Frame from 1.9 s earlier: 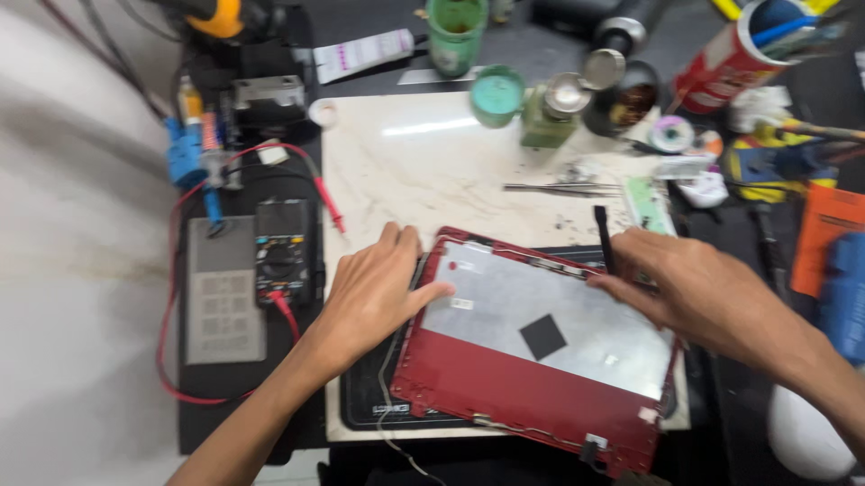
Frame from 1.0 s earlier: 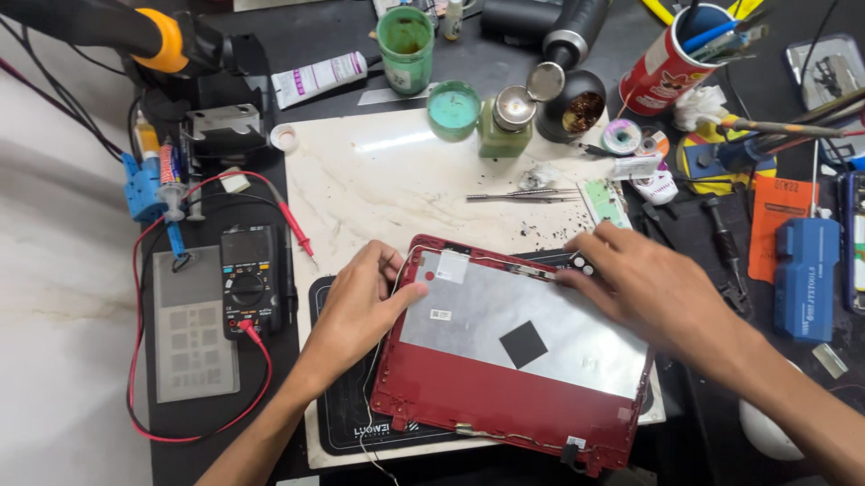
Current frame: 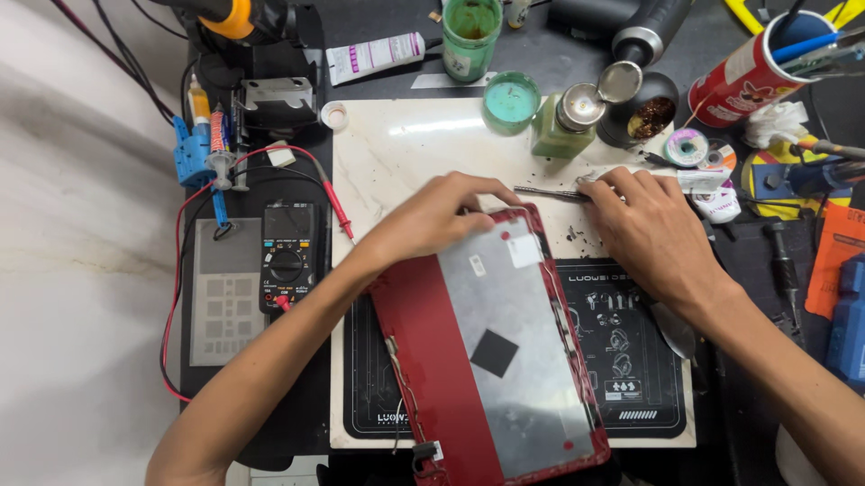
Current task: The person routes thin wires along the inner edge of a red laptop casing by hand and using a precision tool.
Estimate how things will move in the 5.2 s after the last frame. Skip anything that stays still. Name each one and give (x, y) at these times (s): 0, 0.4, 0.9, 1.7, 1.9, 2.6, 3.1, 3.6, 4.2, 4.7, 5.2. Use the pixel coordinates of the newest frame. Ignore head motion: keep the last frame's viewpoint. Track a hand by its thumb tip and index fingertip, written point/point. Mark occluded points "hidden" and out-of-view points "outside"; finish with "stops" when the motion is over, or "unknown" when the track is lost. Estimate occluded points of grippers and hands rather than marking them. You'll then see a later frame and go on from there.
red laptop casing: (487, 354) (493, 373) (490, 378) (493, 375) (494, 373) (496, 371) (504, 372) (507, 365) (506, 360) stops
metal precision tweezers: (573, 196) (573, 194) (572, 192) (572, 192) (572, 192) (572, 192) (572, 192) (572, 192) (572, 192) (578, 189) (655, 222)
thin white antenna wire: (466, 297) (510, 238) (506, 237) (406, 223) (398, 239) (427, 258) (414, 261) (401, 265) stops
left hand: (488, 224)/(515, 200) (491, 240)/(547, 231) (483, 235)/(530, 225) (384, 247)/(398, 218) (365, 252)/(384, 220) (421, 277)/(399, 240) (533, 258)/(541, 225) (533, 245)/(547, 229) (533, 239)/(545, 223) (524, 249)/(543, 222) (529, 261)/(544, 233)
right hand: (595, 215)/(587, 188) (587, 223)/(588, 189) (527, 274)/(530, 230) (536, 274)/(538, 242) (534, 274)/(539, 242) (538, 271)/(543, 223) (718, 245)/(740, 214) (757, 270)/(773, 246) (677, 244)/(683, 218) (606, 204)/(605, 177) (614, 230)/(641, 207)

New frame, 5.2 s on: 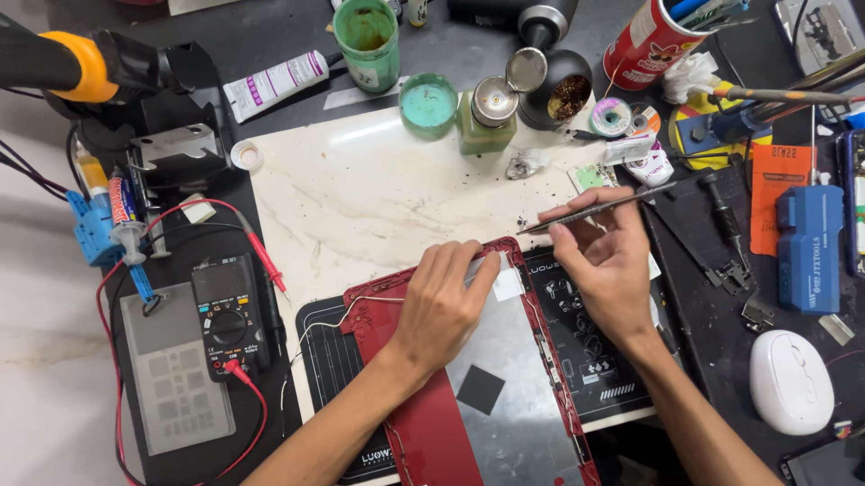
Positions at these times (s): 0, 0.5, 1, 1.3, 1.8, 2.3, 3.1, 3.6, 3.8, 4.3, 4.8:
metal precision tweezers: (597, 208) (586, 228) (587, 220) (583, 219) (587, 220) (587, 219) (584, 218) (582, 219) (583, 220) (580, 220) (576, 223)
left hand: (480, 279)/(488, 248) (481, 274)/(494, 245) (479, 275)/(497, 241) (482, 276)/(499, 241) (479, 273)/(502, 238) (490, 269)/(500, 237) (489, 262)/(511, 224) (493, 266)/(513, 233) (492, 268)/(514, 235) (486, 268)/(509, 236) (492, 266)/(507, 241)
right hand: (556, 231)/(577, 204) (550, 247)/(570, 223) (550, 240)/(571, 218) (547, 241)/(566, 220) (552, 239)/(571, 216) (552, 237)/(573, 216) (551, 239)/(568, 218) stops

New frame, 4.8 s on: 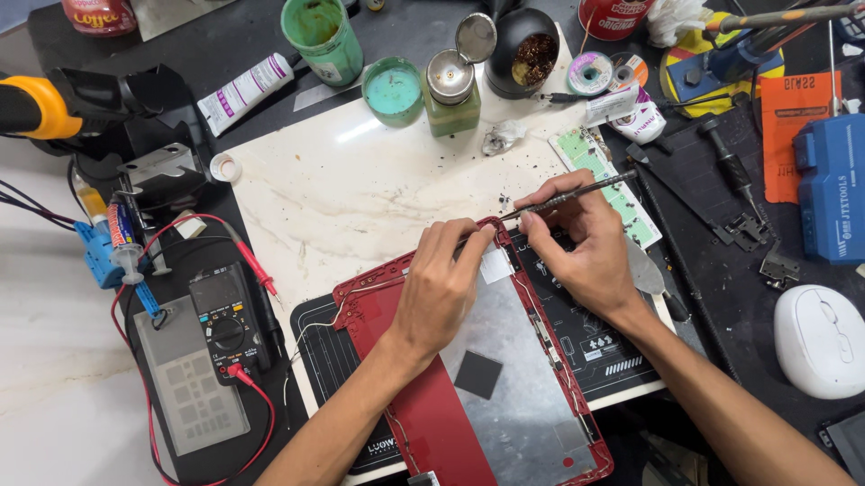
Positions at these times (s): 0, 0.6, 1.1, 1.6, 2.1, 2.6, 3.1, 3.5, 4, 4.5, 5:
left hand: (473, 253)/(483, 227) (480, 249)/(487, 225) (471, 253)/(484, 216) (472, 256)/(479, 226) (473, 254)/(478, 235) (477, 257)/(482, 221) (477, 253)/(483, 221) (478, 256)/(483, 224) (471, 249)/(473, 220) (454, 255)/(466, 222) (470, 265)/(472, 230)
right hand: (525, 221)/(539, 198) (527, 221)/(539, 200) (527, 220)/(539, 199) (525, 226)/(533, 205) (521, 227)/(524, 210) (525, 225)/(533, 204) stops

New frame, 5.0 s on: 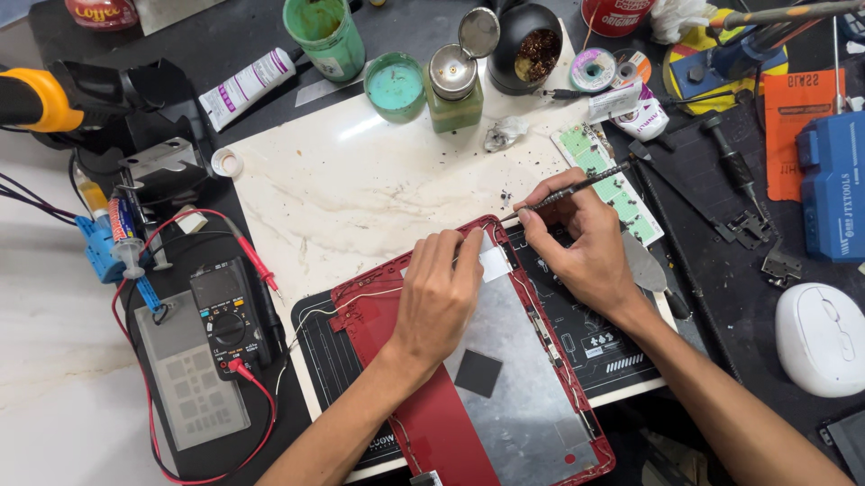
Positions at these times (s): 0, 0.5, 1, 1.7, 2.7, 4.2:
thin white antenna wire: (337, 311) (336, 310) (337, 309) (335, 317) (343, 327) (339, 321)
left hand: (470, 262)/(473, 226) (467, 261)/(476, 221) (465, 262)/(476, 224) (466, 252)/(470, 227) (461, 253)/(461, 220) (453, 245)/(459, 225)

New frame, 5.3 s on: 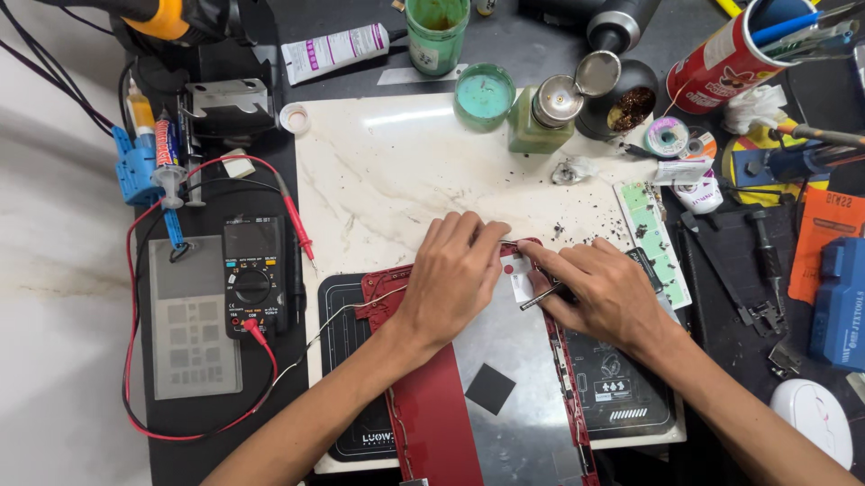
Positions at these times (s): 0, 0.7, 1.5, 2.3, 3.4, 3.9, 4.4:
thin white antenna wire: (365, 304) (373, 315) (371, 314) (372, 322) (374, 326) stops
left hand: (495, 258)/(502, 230) (484, 275)/(504, 245) (470, 280)/(490, 244) (475, 275)/(488, 244) (475, 274)/(487, 251) (479, 284)/(492, 252) (495, 270)/(494, 257)

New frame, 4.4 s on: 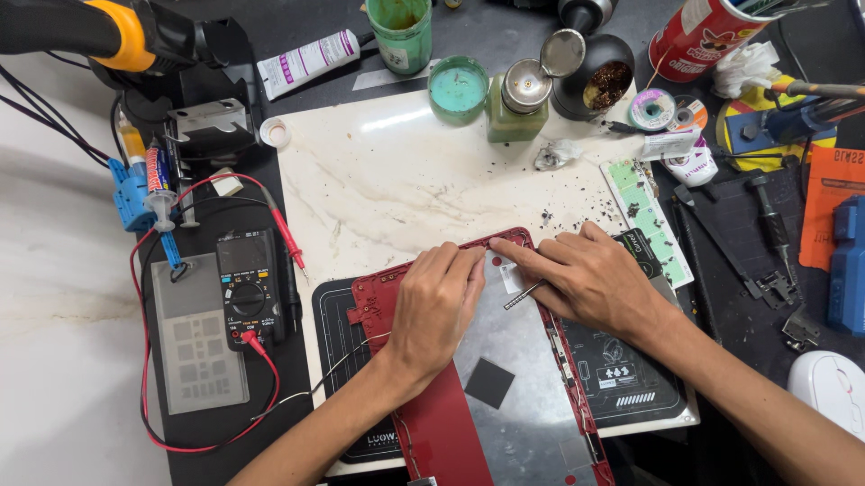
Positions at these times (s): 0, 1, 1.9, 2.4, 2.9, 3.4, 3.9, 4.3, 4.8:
metal precision tweezers: (541, 282) (555, 203) (504, 228) (499, 238) (502, 238) (489, 236) (529, 210) (525, 206) (552, 205)
left hand: (481, 267)/(479, 254) (468, 283)/(475, 248) (472, 279)/(476, 252) (470, 280)/(476, 255) (473, 281)/(477, 259) (480, 273)/(478, 255) stops
right hand: (528, 286)/(495, 239) (550, 218)/(530, 206) (507, 246)/(507, 225) (506, 247)/(519, 233) (511, 254)/(518, 232) (496, 255)/(512, 234) (513, 236)/(515, 221) (514, 237)/(516, 216) (532, 238)/(540, 220)

